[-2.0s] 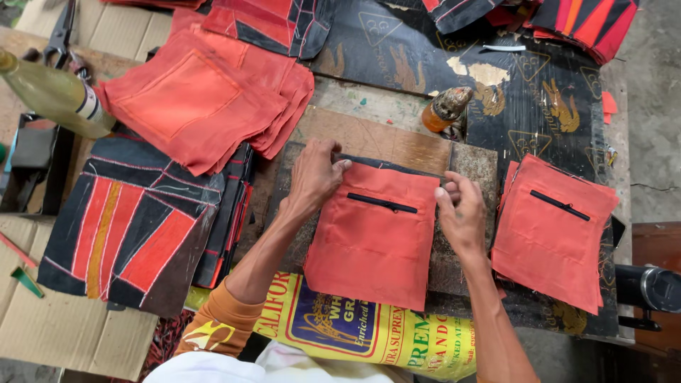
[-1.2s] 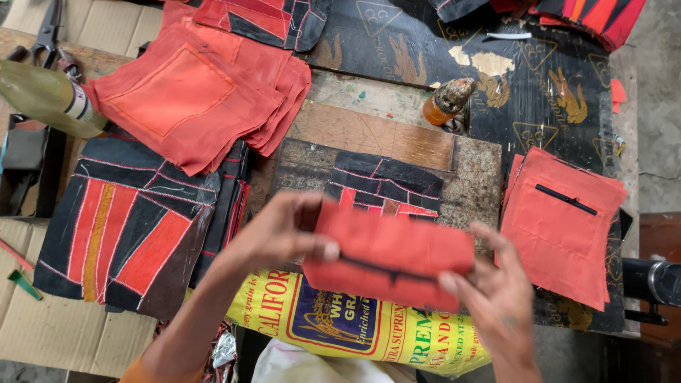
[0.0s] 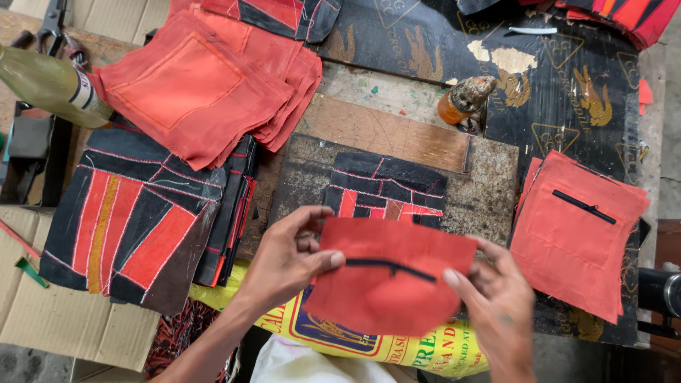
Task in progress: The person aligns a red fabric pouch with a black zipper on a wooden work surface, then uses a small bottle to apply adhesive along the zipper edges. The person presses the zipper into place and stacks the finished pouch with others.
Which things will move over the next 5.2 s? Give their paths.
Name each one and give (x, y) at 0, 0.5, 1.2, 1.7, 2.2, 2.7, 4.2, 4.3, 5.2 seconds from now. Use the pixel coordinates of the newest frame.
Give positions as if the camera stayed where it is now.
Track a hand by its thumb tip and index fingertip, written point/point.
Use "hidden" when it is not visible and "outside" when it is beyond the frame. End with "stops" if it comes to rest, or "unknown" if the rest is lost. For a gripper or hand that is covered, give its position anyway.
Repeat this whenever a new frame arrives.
red fabric pouch panel with black zipper: (389, 274) (376, 282) (382, 240) (382, 231) stops
left hand: (342, 254)/(331, 212) (336, 252)/(320, 206) (342, 196)/(329, 166) (339, 181)/(327, 156) (339, 175)/(328, 151) (335, 176)/(326, 152) (340, 183)/(329, 155) (339, 184)/(330, 155) (335, 180)/(324, 161)
right hand: (448, 271)/(471, 236) (437, 260)/(454, 239) (441, 216)/(458, 194) (439, 202)/(460, 181) (441, 204)/(462, 180) (442, 201)/(460, 177) (442, 199)/(460, 181) (441, 199)/(461, 182) (442, 199)/(466, 185)

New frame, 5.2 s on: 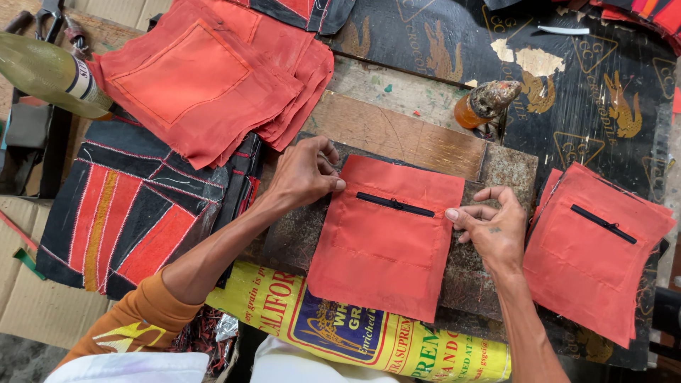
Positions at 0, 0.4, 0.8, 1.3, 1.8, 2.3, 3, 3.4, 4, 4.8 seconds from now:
left hand: (340, 185)/(331, 164) (340, 185)/(331, 164) (339, 184)/(329, 166) (342, 182)/(330, 163) (341, 180)/(330, 163) (341, 180)/(330, 164) (339, 183)/(334, 161) (327, 185)/(333, 160) (353, 232)/(338, 187) (362, 172)/(363, 167)
right hand: (451, 210)/(478, 196) (454, 210)/(483, 198) (452, 210)/(482, 198) (452, 208)/(485, 200) (454, 210)/(486, 200) (452, 210)/(485, 200) (453, 212)/(477, 203) (477, 218)/(492, 198) (475, 256)/(469, 215) (464, 189)/(483, 163)

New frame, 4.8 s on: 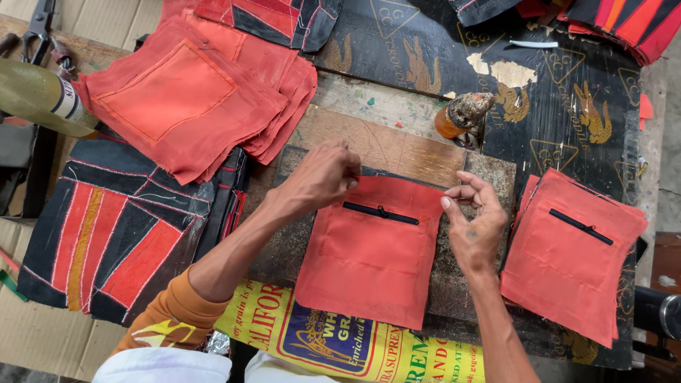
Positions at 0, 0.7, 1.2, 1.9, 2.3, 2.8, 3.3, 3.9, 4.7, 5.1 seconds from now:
left hand: (346, 183)/(348, 178) (348, 178)/(354, 160) (337, 172)/(329, 159) (315, 149)/(322, 134) (361, 204)/(338, 159) (394, 239)/(383, 195) (397, 243)/(390, 195) (396, 239)/(406, 199) (395, 245)/(392, 185) (371, 233)/(363, 182)
right hand: (446, 197)/(462, 171) (378, 208)/(377, 179) (377, 210)/(376, 177) (377, 210)/(374, 177) (378, 211)/(374, 179) (436, 198)/(456, 169) (443, 193)/(469, 172) (442, 194)/(470, 175) (408, 228)/(409, 189) (402, 236)/(404, 193)

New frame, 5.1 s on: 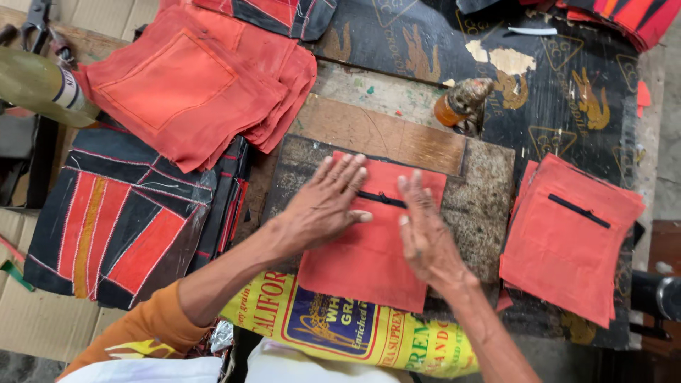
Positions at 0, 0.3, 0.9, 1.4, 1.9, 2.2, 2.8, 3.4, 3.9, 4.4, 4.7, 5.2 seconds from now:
red fabric pouch panel with black zipper: (371, 231) (371, 231) (371, 231) (371, 231) (371, 231) (371, 231) (371, 231) (371, 231) (371, 215) stops
left hand: (373, 217)/(365, 168) (349, 187)/(347, 170) (355, 180)/(358, 143) (389, 182)/(376, 128) (375, 181)/(363, 126) (369, 177)/(353, 109) (300, 160)/(306, 120) (323, 299)/(325, 288) (324, 296)/(333, 286) (352, 301)/(363, 274) (355, 274)/(353, 301) (358, 271)/(359, 298)
right hand: (404, 219)/(406, 177) (445, 218)/(454, 175) (377, 183)/(421, 135) (385, 184)/(435, 133) (389, 184)/(439, 135) (404, 182)/(459, 136) (487, 196)/(506, 172) (425, 302)/(451, 256) (409, 290)/(418, 269) (423, 292)/(431, 264) (423, 304)/(422, 274) (402, 182)/(397, 165)

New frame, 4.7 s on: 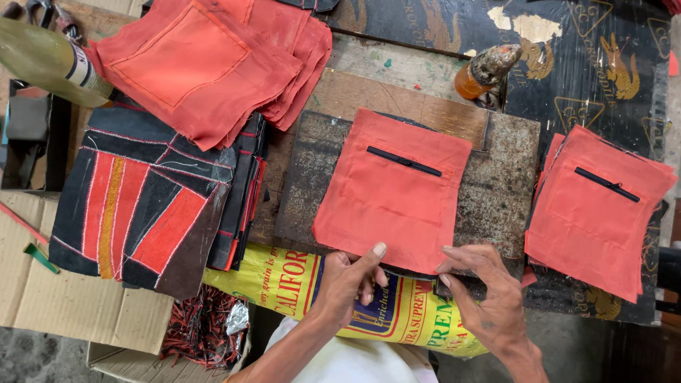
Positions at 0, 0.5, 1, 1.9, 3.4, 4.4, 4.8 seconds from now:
red fabric pouch panel with black zipper: (393, 191) (389, 192) (387, 192) (392, 192) (397, 181) (392, 173) (394, 173)
left hand: (378, 251)/(376, 278) (381, 249)/(382, 275) (377, 249)/(378, 279) (380, 246)/(386, 273) (383, 239)/(387, 268) (341, 211)/(335, 222) (341, 213)/(334, 232)
right hand: (450, 279)/(449, 248) (426, 156)/(421, 138) (400, 153)/(414, 123) (427, 136)/(431, 103) (377, 227)/(405, 156) (371, 184)/(384, 144) (358, 177)/(371, 139)

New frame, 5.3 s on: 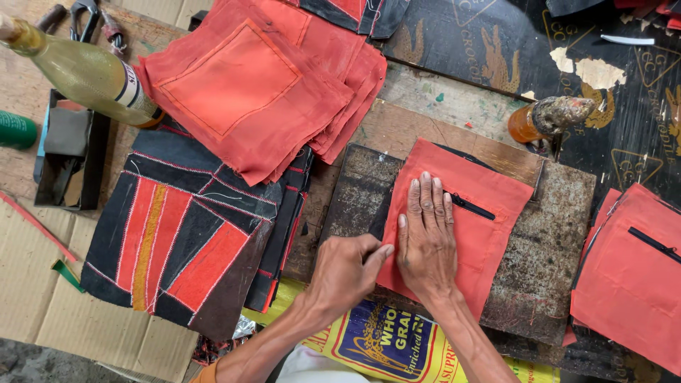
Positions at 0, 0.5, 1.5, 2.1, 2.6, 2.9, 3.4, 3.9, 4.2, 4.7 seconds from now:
red fabric pouch panel with black zipper: (449, 229) (448, 228) (445, 229) (446, 229) (445, 231) (447, 230) (447, 233) (447, 233) (446, 233) (425, 219)
black and red patchwork panel: (466, 156) (466, 156) (466, 156) (466, 156) (466, 156) (466, 156) (466, 156) (466, 156) (465, 159) (436, 144)
left hand: (389, 242)/(379, 250) (386, 247)/(374, 254) (369, 268)/(355, 282) (364, 259)/(350, 273) (362, 260)/(350, 276) (360, 260)/(351, 272) (348, 292)/(336, 299) (440, 241)/(445, 204) (420, 189)/(421, 154) (389, 152)/(388, 114)
right hand: (403, 217)/(418, 180) (401, 218)/(410, 182) (389, 225)/(396, 189) (382, 232)/(396, 190) (375, 234)/(399, 190) (364, 238)/(397, 190) (340, 257)/(365, 211) (321, 353)/(319, 315) (463, 339)/(492, 323) (462, 313)/(489, 290)

